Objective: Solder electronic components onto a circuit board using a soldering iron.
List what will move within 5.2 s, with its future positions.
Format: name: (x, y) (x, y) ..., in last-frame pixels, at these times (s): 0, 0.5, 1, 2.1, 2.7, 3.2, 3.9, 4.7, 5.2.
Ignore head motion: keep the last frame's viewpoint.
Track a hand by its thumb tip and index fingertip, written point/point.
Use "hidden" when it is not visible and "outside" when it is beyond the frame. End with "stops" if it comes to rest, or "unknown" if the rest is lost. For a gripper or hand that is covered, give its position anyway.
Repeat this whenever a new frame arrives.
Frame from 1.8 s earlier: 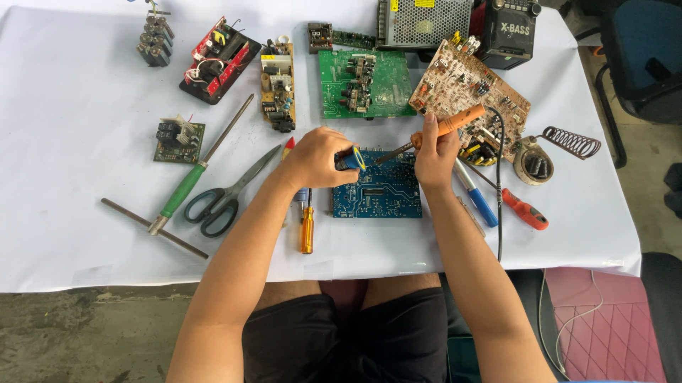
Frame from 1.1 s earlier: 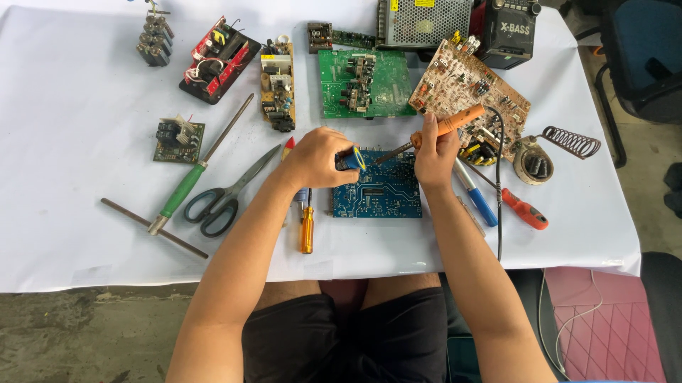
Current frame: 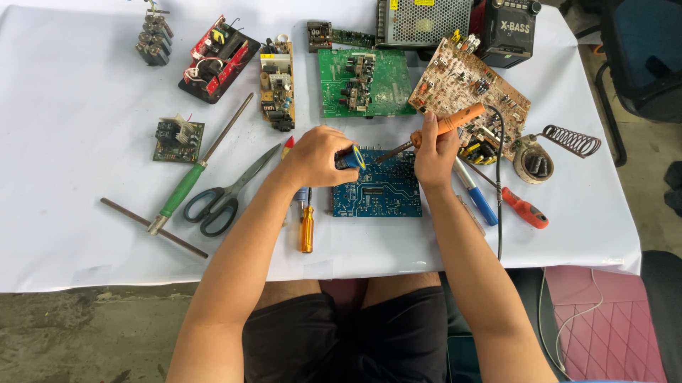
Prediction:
left hand: (367, 170)/(338, 168) (366, 170)/(337, 168) (364, 169)/(338, 168) (367, 170)/(337, 169) (366, 170)/(337, 169) (365, 169)/(338, 167) (365, 172)/(337, 168) (364, 164)/(334, 162) (359, 156)/(335, 157)
right hand: (432, 114)/(422, 122) (431, 114)/(424, 122) (434, 113)/(424, 122) (430, 115)/(422, 122) (430, 114)/(423, 123) (435, 111)/(426, 121) (436, 110)/(428, 121) (442, 114)/(434, 124) (449, 112)/(437, 122)

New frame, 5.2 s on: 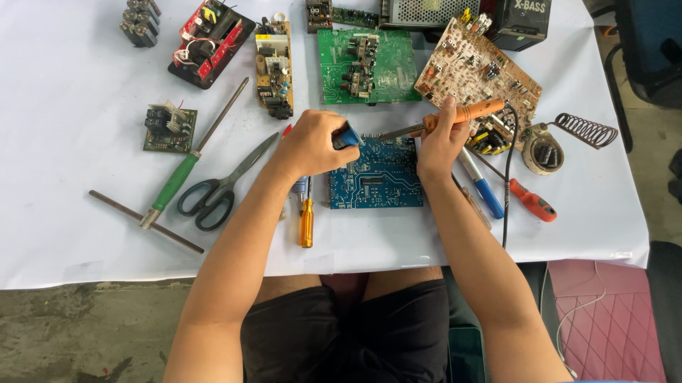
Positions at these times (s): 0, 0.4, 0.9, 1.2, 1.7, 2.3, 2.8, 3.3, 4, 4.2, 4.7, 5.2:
blue and yellow solder wire spool: (346, 137) (345, 133) (347, 133) (354, 149) stops
left hand: (357, 148)/(332, 149) (357, 143)/(330, 148) (361, 145)/(336, 148) (366, 160)/(348, 156) (367, 162)/(342, 160) (365, 160)/(336, 159) stops

